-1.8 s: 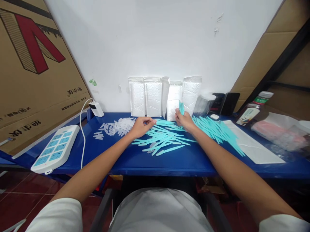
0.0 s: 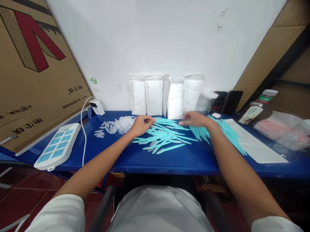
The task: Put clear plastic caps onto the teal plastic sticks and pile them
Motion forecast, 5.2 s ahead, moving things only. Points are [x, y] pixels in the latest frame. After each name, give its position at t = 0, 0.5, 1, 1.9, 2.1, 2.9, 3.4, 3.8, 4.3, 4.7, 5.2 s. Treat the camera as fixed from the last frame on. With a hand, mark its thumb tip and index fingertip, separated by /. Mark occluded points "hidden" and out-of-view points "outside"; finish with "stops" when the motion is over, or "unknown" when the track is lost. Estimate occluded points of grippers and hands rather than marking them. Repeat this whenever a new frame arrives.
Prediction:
bunch of teal plastic sticks: hidden hidden hidden hidden hidden [149, 115] [135, 115] [144, 118] [147, 118] [145, 118] [144, 117]
few teal plastic sticks: hidden hidden hidden hidden hidden hidden hidden [169, 123] [166, 131] [169, 112] [160, 122]
left hand: [157, 119]/[154, 124] [161, 131]/[156, 130] [152, 119]/[149, 120] [150, 117]/[147, 118] [150, 115]/[148, 118] [155, 115]/[159, 122] [135, 100]/[139, 110] [154, 112]/[146, 120] [159, 118]/[154, 122] [156, 114]/[150, 120] [154, 113]/[148, 120]
right hand: [181, 124]/[184, 121] [177, 126]/[180, 126] [173, 117]/[172, 122] [165, 136]/[169, 137] [168, 126]/[171, 131] [156, 126]/[159, 133] [161, 124]/[161, 132] [164, 115]/[165, 127] [160, 120]/[160, 135] [170, 110]/[168, 112] [160, 120]/[161, 118]

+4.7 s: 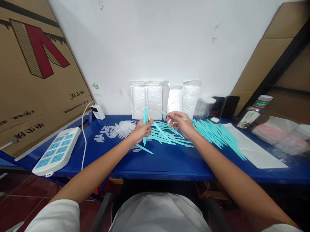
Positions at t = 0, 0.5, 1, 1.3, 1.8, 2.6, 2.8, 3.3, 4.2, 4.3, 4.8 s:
bunch of teal plastic sticks: [145, 122] [144, 122] [146, 118] [146, 116] [147, 115] [126, 115] [125, 111] [134, 110] [150, 125] [150, 125] [145, 123]
few teal plastic sticks: [169, 117] [160, 127] [157, 125] [156, 128] [156, 129] [167, 119] [174, 111] hidden hidden hidden hidden
right hand: [169, 115]/[167, 117] [160, 125]/[161, 122] [158, 124]/[164, 131] [156, 128]/[162, 133] [155, 128]/[162, 136] [170, 120]/[170, 125] [177, 113]/[177, 118] [202, 121]/[207, 121] [162, 127]/[163, 130] [163, 125]/[163, 127] [171, 111]/[169, 118]

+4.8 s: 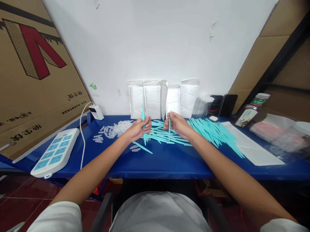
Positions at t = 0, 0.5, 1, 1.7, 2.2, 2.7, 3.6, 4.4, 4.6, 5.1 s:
bunch of teal plastic sticks: [144, 122] [145, 122] [151, 120] [154, 120] [155, 118] [161, 113] [162, 129] [160, 123] [161, 122] [155, 119]
left hand: [151, 116]/[152, 120] [150, 114]/[152, 117] [151, 114]/[154, 117] [147, 114]/[144, 121] [146, 112]/[143, 118] [131, 118]/[129, 121] [151, 120]/[145, 128] [129, 116]/[125, 122] [129, 120]/[126, 123] [161, 127]/[162, 125]
right hand: [169, 110]/[168, 117] [148, 133]/[152, 127] [153, 124]/[154, 131] [156, 123]/[161, 130] [157, 121]/[164, 127] [166, 117]/[169, 124] [158, 133]/[162, 136] [163, 125]/[164, 129] [163, 123]/[165, 128] [160, 120]/[156, 126]

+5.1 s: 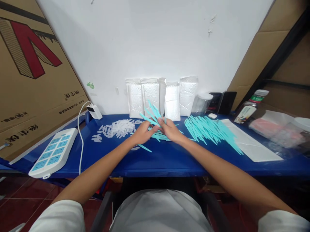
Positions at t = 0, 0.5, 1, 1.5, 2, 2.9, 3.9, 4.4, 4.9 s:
bunch of teal plastic sticks: [154, 117] [145, 120] [144, 119] [142, 116] [141, 116] [144, 117] [154, 132] [149, 123] [155, 130]
left hand: [160, 126]/[162, 124] [155, 118]/[161, 126] [153, 116]/[156, 125] [154, 117]/[150, 123] [154, 119]/[149, 124] [153, 118]/[152, 123] [162, 132]/[162, 131] [159, 123]/[155, 130] [164, 132]/[157, 137]
right hand: [159, 118]/[155, 125] [150, 131]/[152, 140] [152, 131]/[156, 137] [158, 124]/[160, 132] [159, 122]/[160, 128] unknown

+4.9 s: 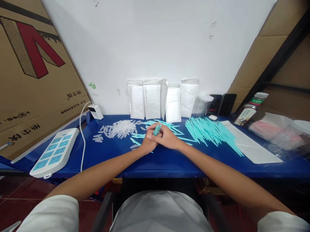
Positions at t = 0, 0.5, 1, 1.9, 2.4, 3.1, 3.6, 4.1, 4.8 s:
bunch of teal plastic sticks: [156, 131] [158, 128] [170, 121] hidden hidden hidden hidden hidden hidden
teal plastic stick: hidden hidden hidden hidden hidden [173, 126] [172, 122] [173, 119] [166, 130]
left hand: [165, 133]/[158, 138] [163, 139]/[162, 136] [170, 135]/[171, 139] [153, 121]/[153, 122] [146, 118]/[145, 120] [155, 126]/[154, 126] [158, 128]/[156, 130] [158, 127]/[157, 128] [163, 134]/[162, 136]
right hand: [148, 137]/[147, 130] [153, 126]/[148, 133] [166, 114]/[167, 126] [194, 119]/[201, 119] [178, 145]/[182, 140] [172, 130]/[177, 132] [173, 128]/[177, 129] [175, 119]/[176, 121] [169, 132]/[167, 131]

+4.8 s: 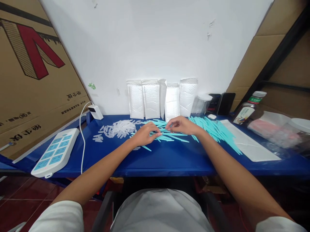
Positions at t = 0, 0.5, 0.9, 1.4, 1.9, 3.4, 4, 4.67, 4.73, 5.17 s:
teal plastic stick: [166, 130] [163, 130] [173, 120] [192, 119] hidden hidden hidden hidden hidden hidden
pair of teal plastic sticks: hidden hidden hidden hidden hidden [177, 114] [161, 115] [155, 120] [157, 120] [180, 104]
left hand: [162, 133]/[161, 136] [160, 128]/[158, 132] [145, 118]/[143, 122] [123, 122]/[120, 123] [148, 132]/[146, 130] [156, 125]/[155, 125] [160, 126]/[159, 128] [160, 128]/[157, 128] [160, 128]/[156, 128] [155, 122]/[153, 123]
right hand: [168, 131]/[166, 130] [164, 132]/[165, 135] [176, 123]/[179, 127] [191, 120]/[193, 121] [173, 138]/[178, 137] [176, 113]/[178, 114] [167, 115]/[165, 115] [157, 124]/[157, 125] [157, 125]/[157, 125] [181, 110]/[180, 107]

